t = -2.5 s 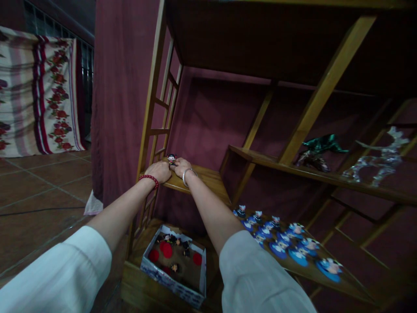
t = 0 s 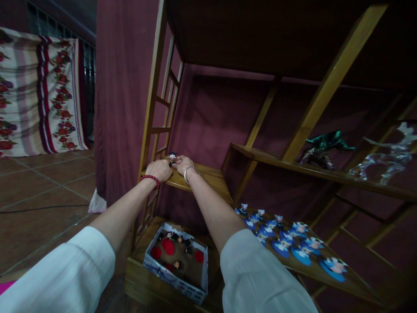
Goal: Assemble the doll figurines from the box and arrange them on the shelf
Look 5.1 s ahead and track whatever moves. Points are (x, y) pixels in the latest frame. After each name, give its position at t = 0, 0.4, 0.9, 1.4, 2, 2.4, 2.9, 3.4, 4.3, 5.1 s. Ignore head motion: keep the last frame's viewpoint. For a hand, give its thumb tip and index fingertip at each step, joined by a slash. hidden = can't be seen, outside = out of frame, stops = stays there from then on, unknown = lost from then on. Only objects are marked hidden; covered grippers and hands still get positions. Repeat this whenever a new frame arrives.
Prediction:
left hand: (169, 168)/(168, 166) (168, 168)/(168, 167) (168, 168)/(169, 167) (168, 168)/(168, 167) (167, 169)/(168, 167) (167, 169)/(168, 167) (166, 171)/(168, 170) (164, 185)/(168, 177) (171, 212)/(171, 193) (169, 247)/(169, 240)
right hand: (172, 166)/(175, 161) (173, 166)/(175, 161) (173, 165)/(175, 161) (174, 165)/(174, 161) (179, 167)/(174, 163) (177, 168)/(173, 164) (172, 171)/(170, 169) (169, 180)/(166, 179) (168, 200)/(160, 198) (166, 235)/(160, 232)

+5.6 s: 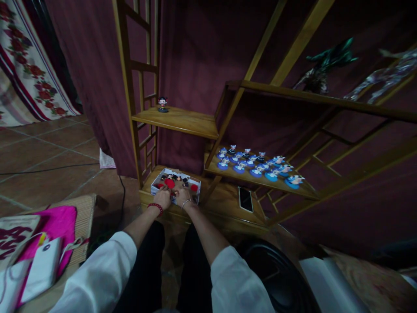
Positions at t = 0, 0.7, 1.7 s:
right hand: (177, 194)/(174, 192) (185, 201)/(180, 202) (184, 205)/(180, 205)

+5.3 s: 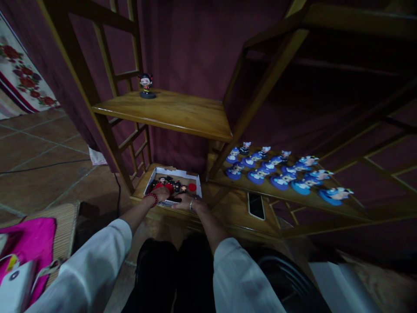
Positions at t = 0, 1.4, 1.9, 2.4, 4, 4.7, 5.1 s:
black-haired doll figure: hidden hidden hidden hidden (166, 177) (171, 185) (169, 192)

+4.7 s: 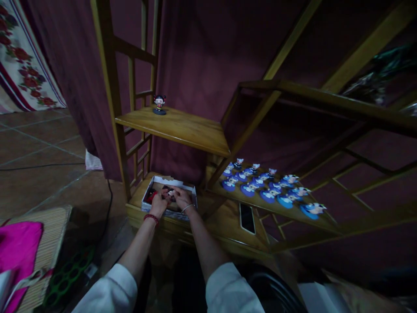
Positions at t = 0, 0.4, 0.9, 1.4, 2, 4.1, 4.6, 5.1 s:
black-haired doll figure: (169, 194) (168, 200) (167, 209) (167, 217) (171, 229) (178, 202) stops
left hand: (170, 197)/(169, 190) (170, 205)/(167, 195) (168, 214)/(167, 202) (166, 219)/(164, 213) (172, 241)/(167, 230) (162, 202)/(163, 201) (166, 203)/(165, 198) (168, 200)/(168, 197)
right hand: (174, 193)/(169, 187) (171, 201)/(171, 195) (170, 208)/(171, 203) (169, 221)/(169, 211) (173, 231)/(172, 218) (176, 204)/(178, 200) stops

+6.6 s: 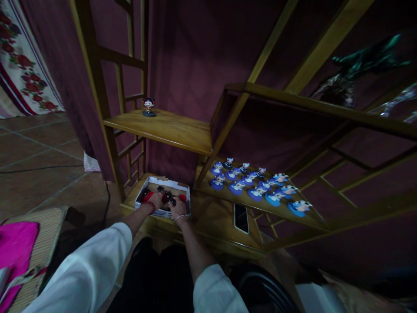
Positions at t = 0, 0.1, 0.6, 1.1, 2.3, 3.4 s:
black-haired doll figure: (171, 201) (173, 201) (173, 204) (176, 212) (176, 228) (170, 225)
round red figurine base: (164, 199) (165, 199) (166, 204) (166, 212) (171, 241) (162, 241)
left hand: (163, 203)/(166, 199) (164, 203)/(167, 198) (168, 209)/(170, 202) (169, 221)/(172, 207) (175, 246)/(173, 231) (161, 248)/(162, 234)
right hand: (171, 203)/(172, 199) (171, 202)/(172, 199) (172, 204)/(172, 200) (174, 211)/(174, 206) (175, 233)/(174, 218) (168, 228)/(166, 215)

